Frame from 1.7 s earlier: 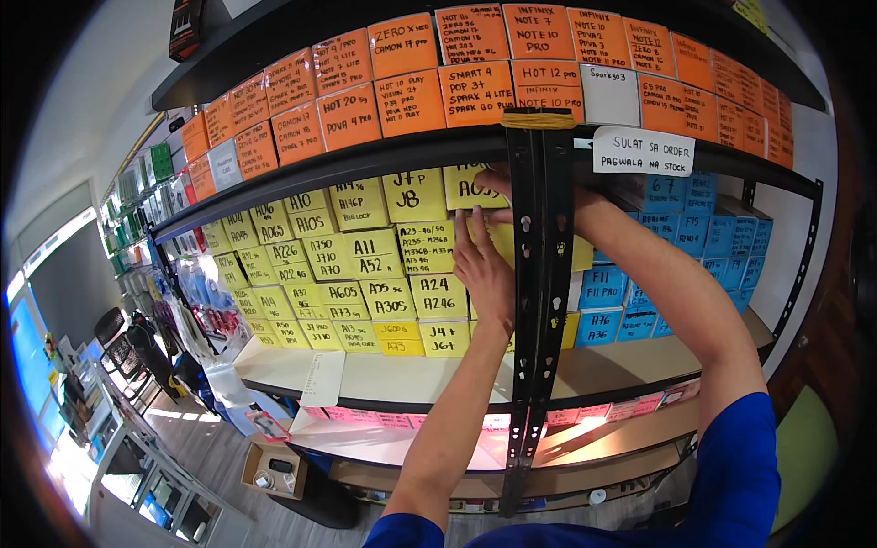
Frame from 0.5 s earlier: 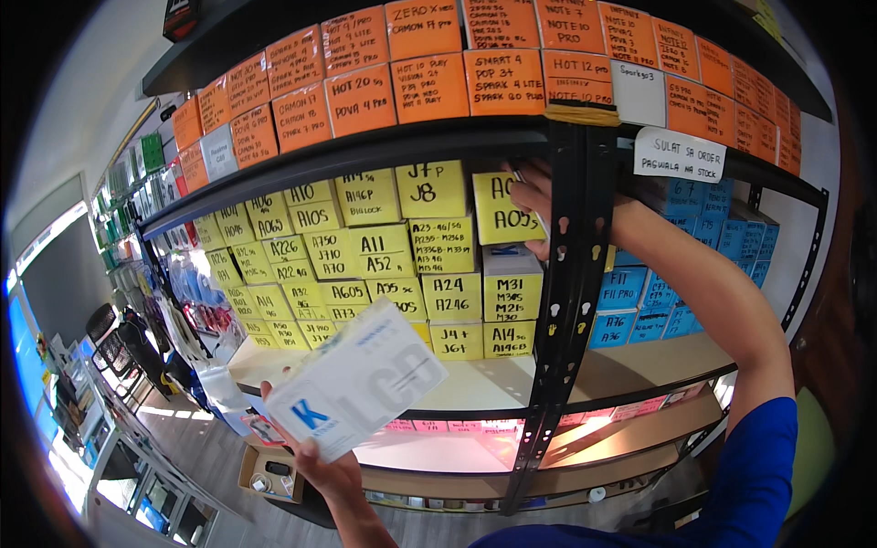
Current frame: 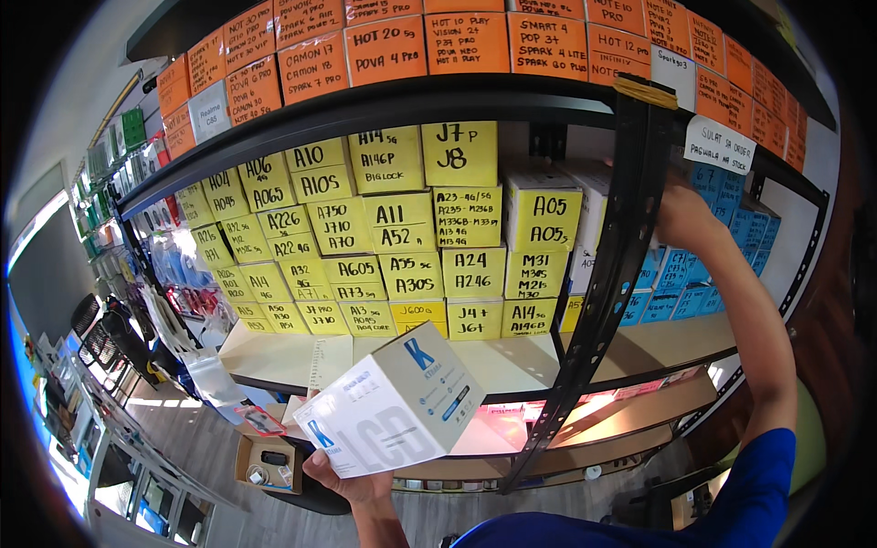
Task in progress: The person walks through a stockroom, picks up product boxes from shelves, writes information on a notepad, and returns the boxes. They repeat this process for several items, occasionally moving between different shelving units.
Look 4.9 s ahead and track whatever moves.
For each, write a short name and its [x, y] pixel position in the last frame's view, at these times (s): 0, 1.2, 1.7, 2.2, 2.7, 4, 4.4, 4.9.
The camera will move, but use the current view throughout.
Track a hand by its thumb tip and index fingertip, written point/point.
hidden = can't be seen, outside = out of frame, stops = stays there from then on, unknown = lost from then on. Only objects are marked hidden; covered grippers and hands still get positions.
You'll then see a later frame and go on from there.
white LCD box with yellow A16/A26/A17 label: [391, 401] outside outside outside outside outside [537, 495] [511, 423]
left hand: [311, 460]/[320, 397] outside outside outside outside outside/[448, 523] [514, 529]/[506, 475] [472, 500]/[488, 488]
right hand: [636, 213]/[632, 194] outside/[570, 545] outside outside outside [534, 531]/[509, 501] [559, 476]/[521, 453] [555, 384]/[481, 379]

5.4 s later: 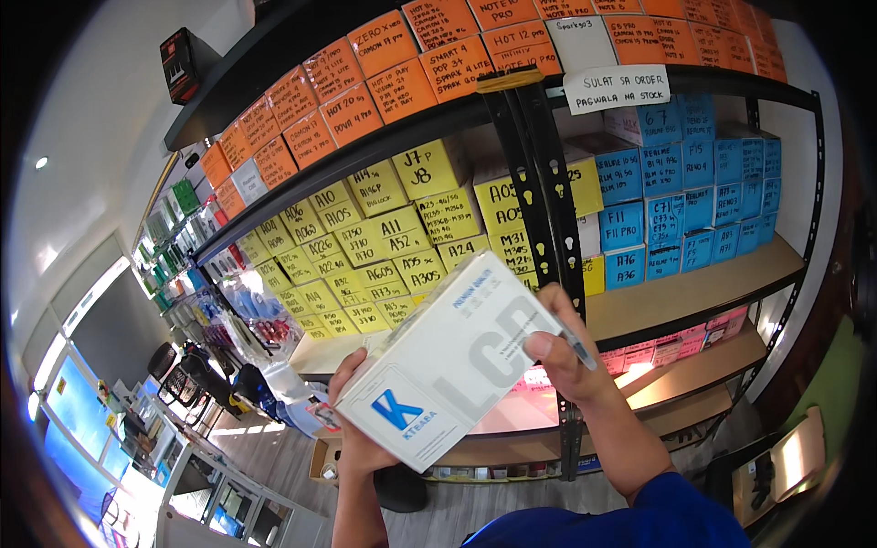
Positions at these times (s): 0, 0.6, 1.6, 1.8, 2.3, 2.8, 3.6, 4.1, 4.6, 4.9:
white LCD box with yellow A16/A26/A17 label: [459, 362] [425, 218] [444, 175] [456, 163] [396, 196] [396, 196] [396, 196] [396, 196] hidden hidden
ballpoint pen: [574, 345] [499, 326] [500, 213] [521, 199] [413, 383] [405, 400] [430, 383] [414, 337] [426, 341] [427, 339]
white paper with handwritten list: [374, 360] [374, 360] [374, 360] [374, 360] [375, 359] [380, 359] [404, 334] [407, 326] stops
left hand: [424, 418]/[343, 356] [446, 425]/[429, 377] [378, 460]/[380, 428] [360, 428]/[353, 401] [381, 409]/[367, 379] [382, 405]/[373, 392] [394, 394]/[393, 369] [399, 392]/[398, 371] stops
right hand: [523, 342]/[539, 318] [463, 289]/[500, 312] [498, 192]/[508, 176] [503, 175]/[526, 156] [395, 390]/[400, 369] [403, 392]/[389, 379] [427, 372]/[420, 365] [393, 327]/[399, 338] [397, 348]/[408, 354] [397, 347]/[409, 356]

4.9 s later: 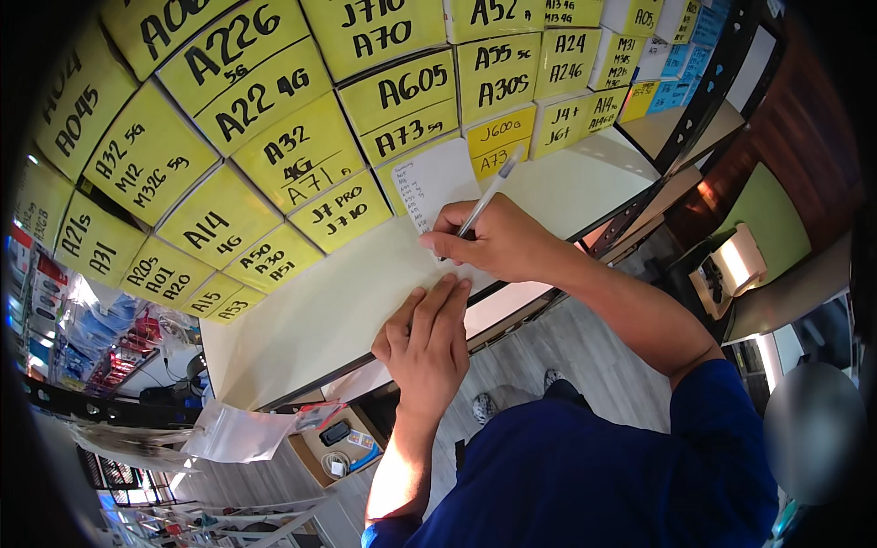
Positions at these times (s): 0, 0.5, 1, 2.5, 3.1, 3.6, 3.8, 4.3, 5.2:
ballpoint pen: [480, 207] [482, 201] [479, 196] [475, 201] [472, 196] [468, 194] [466, 190] [494, 185] [570, 231]
left hand: [457, 315]/[461, 285] [459, 315]/[460, 285] [457, 313]/[457, 284] [455, 316]/[455, 284] [454, 317]/[454, 284] [457, 315]/[453, 284] [455, 316]/[452, 284] [462, 317]/[460, 283] [433, 306]/[428, 289]
right hand: [427, 244]/[443, 250] [426, 247]/[446, 252] [423, 245]/[441, 252] [423, 249]/[442, 255] [426, 247]/[444, 252] [425, 244]/[444, 249] [425, 241]/[446, 248] [438, 232]/[457, 248] [524, 207]/[491, 225]

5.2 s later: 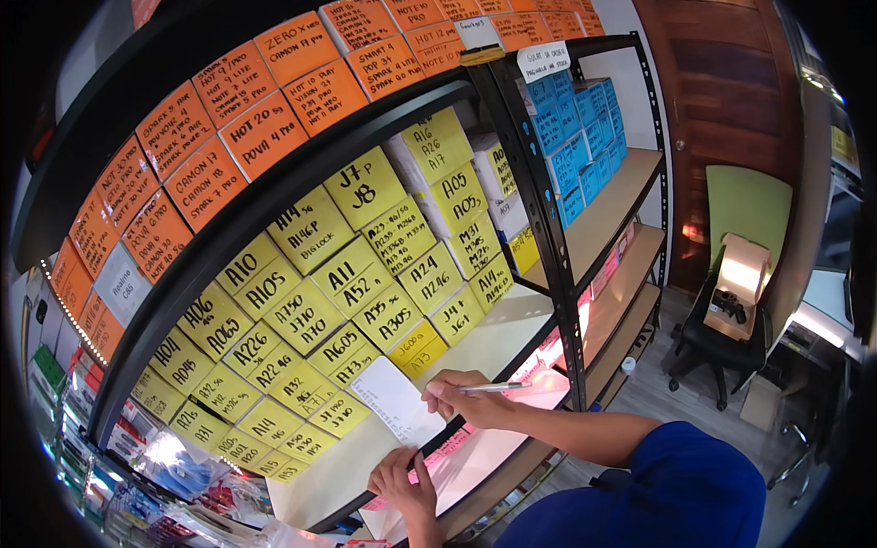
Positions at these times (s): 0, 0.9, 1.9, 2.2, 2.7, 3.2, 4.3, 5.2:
ballpoint pen: [480, 388] [647, 340] [653, 343] [635, 364] [651, 326] [682, 232] [670, 244] [582, 534]
white paper with handwritten list: [397, 401] [395, 406] [432, 411] stops
left hand: [420, 460]/[410, 450] [418, 460]/[410, 457] [428, 483]/[406, 485] [563, 456]/[563, 457] [608, 379]/[604, 373] [557, 135]/[535, 102] [520, 129]/[479, 86] outside
right hand: [433, 387]/[425, 402] [613, 339]/[608, 359] [616, 348]/[610, 367] [607, 351]/[590, 357] [617, 316]/[607, 323] [661, 222]/[652, 234] [648, 236]/[642, 252] outside

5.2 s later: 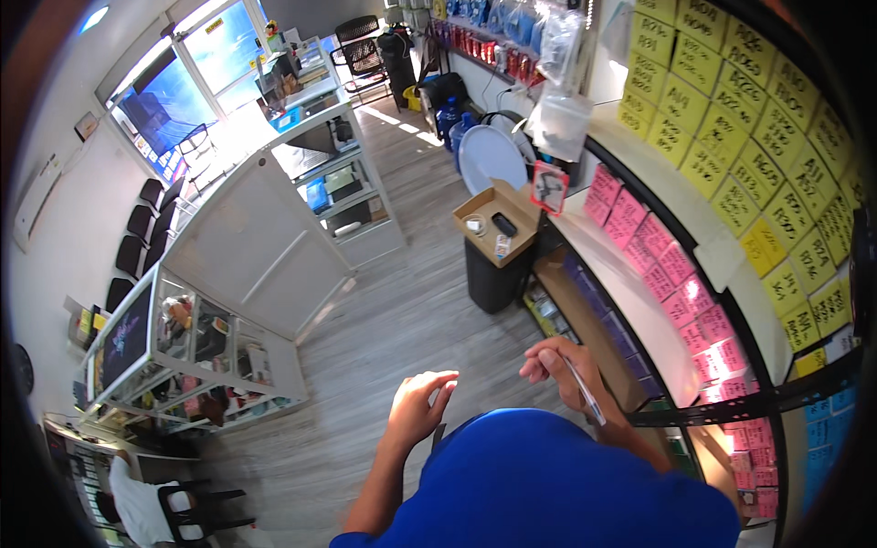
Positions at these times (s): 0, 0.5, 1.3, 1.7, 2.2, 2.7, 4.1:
ballpoint pen: [581, 388] [450, 238] [435, 133] [475, 140] [477, 111] [416, 70] [380, 93]
left hand: [452, 387]/[454, 377] [379, 282]/[381, 278] [423, 108]/[422, 115] [419, 146]/[415, 151] [402, 179]/[398, 188] [370, 111]/[361, 116] [361, 104]/[360, 116]
right hand: [541, 352]/[528, 355] [418, 221]/[417, 230] [423, 119]/[427, 128] [470, 130]/[472, 139] [472, 107]/[476, 117] [406, 72]/[409, 76] [370, 96]/[372, 101]

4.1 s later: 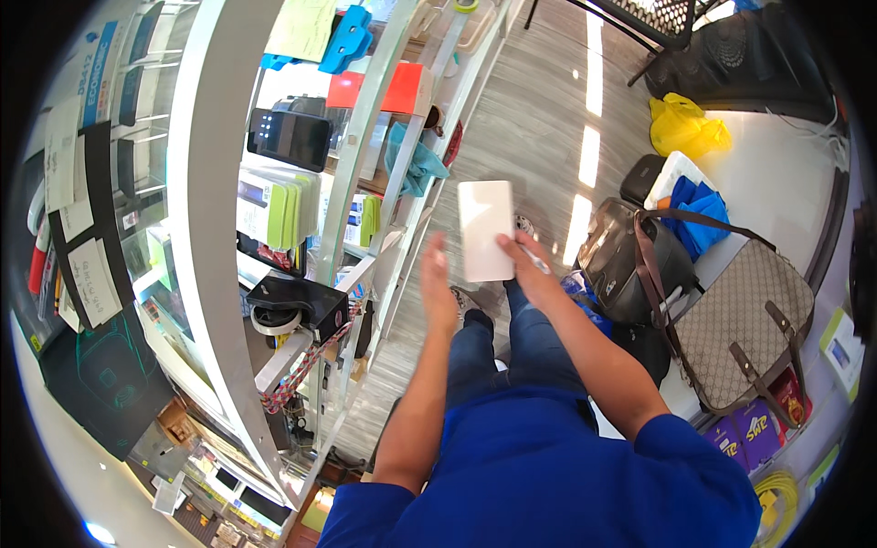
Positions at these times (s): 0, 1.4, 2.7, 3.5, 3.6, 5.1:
ballpoint pen: [533, 258] [495, 401] [310, 490] [262, 479] [263, 481] [318, 533]
blank white paper sheets: [486, 230] [427, 406] [314, 502] [273, 485] [275, 488] [333, 539]
left hand: [444, 255]/[433, 240] [399, 434]/[413, 376] [304, 512]/[300, 504] [274, 493]/[267, 484] [279, 498]/[274, 488] outside
right hand: [501, 234]/[494, 240] [446, 402]/[445, 380] [315, 498]/[320, 486] [268, 483]/[271, 478] [270, 485]/[273, 480] [328, 538]/[332, 536]

